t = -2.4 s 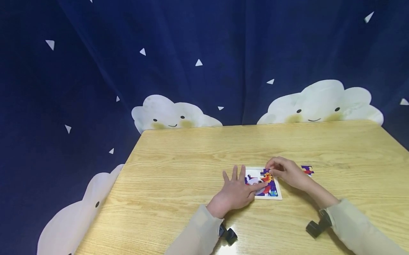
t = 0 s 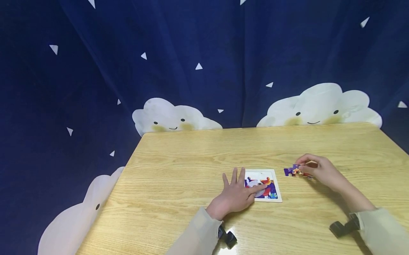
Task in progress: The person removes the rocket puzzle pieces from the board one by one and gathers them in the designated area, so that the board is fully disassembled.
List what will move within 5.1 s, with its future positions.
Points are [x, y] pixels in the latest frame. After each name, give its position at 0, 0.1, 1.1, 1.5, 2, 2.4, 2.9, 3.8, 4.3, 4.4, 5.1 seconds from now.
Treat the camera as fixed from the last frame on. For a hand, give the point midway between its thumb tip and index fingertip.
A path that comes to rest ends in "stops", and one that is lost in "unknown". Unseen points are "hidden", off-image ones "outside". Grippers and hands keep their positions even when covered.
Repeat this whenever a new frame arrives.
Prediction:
purple and orange puzzle piece: [297, 169] [298, 169] [317, 170] [322, 170] stops
right hand: [298, 166] [300, 166] [318, 166] [325, 166] [327, 167] [323, 168] [323, 169] [315, 166] [295, 168] [289, 169] [259, 174]

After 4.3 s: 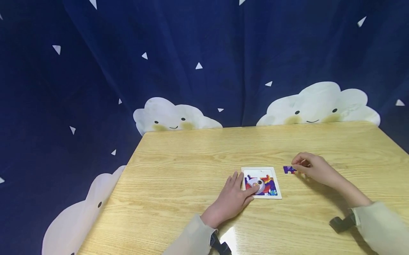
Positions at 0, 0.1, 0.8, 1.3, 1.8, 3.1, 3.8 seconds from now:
right hand: [294, 166] [288, 166] [259, 172] [254, 176] stops

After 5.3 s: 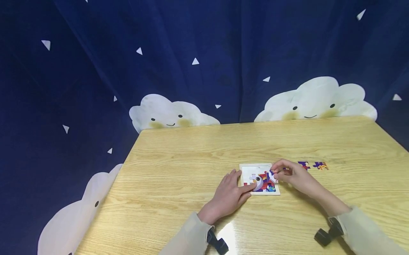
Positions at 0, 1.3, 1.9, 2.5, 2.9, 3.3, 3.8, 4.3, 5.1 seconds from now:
white, purple and red puzzle piece: [273, 176] [291, 179] stops
right hand: [274, 173] [293, 174] [293, 176] [294, 177] [293, 176] [283, 173] [264, 174] [259, 175] [258, 176]

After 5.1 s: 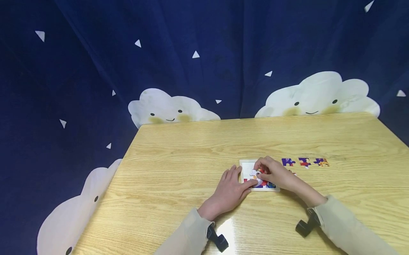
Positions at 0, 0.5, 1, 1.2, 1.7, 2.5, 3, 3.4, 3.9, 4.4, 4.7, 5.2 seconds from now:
white puzzle piece with rocket window: [257, 174] [257, 174] [257, 173] [257, 174] [258, 172] [260, 174] [265, 174] [274, 174] [281, 174] [289, 174] [294, 175] [303, 175]
right hand: [258, 172] [258, 173] [259, 172] [259, 172] [260, 170] [262, 170] [268, 170] [275, 171] [283, 171] [291, 171] [297, 171] [305, 172]

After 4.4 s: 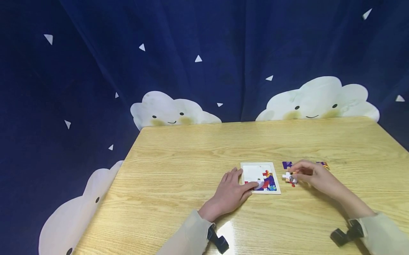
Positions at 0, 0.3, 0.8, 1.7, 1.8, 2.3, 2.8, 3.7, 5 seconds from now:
white puzzle piece with rocket window: [289, 177] [295, 177] [303, 178] [310, 179] [310, 179] [311, 178] [311, 178] [311, 179] [315, 178]
right hand: [292, 173] [297, 174] [305, 174] [313, 175] [313, 175] [313, 174] [313, 175] [313, 174] [271, 174]

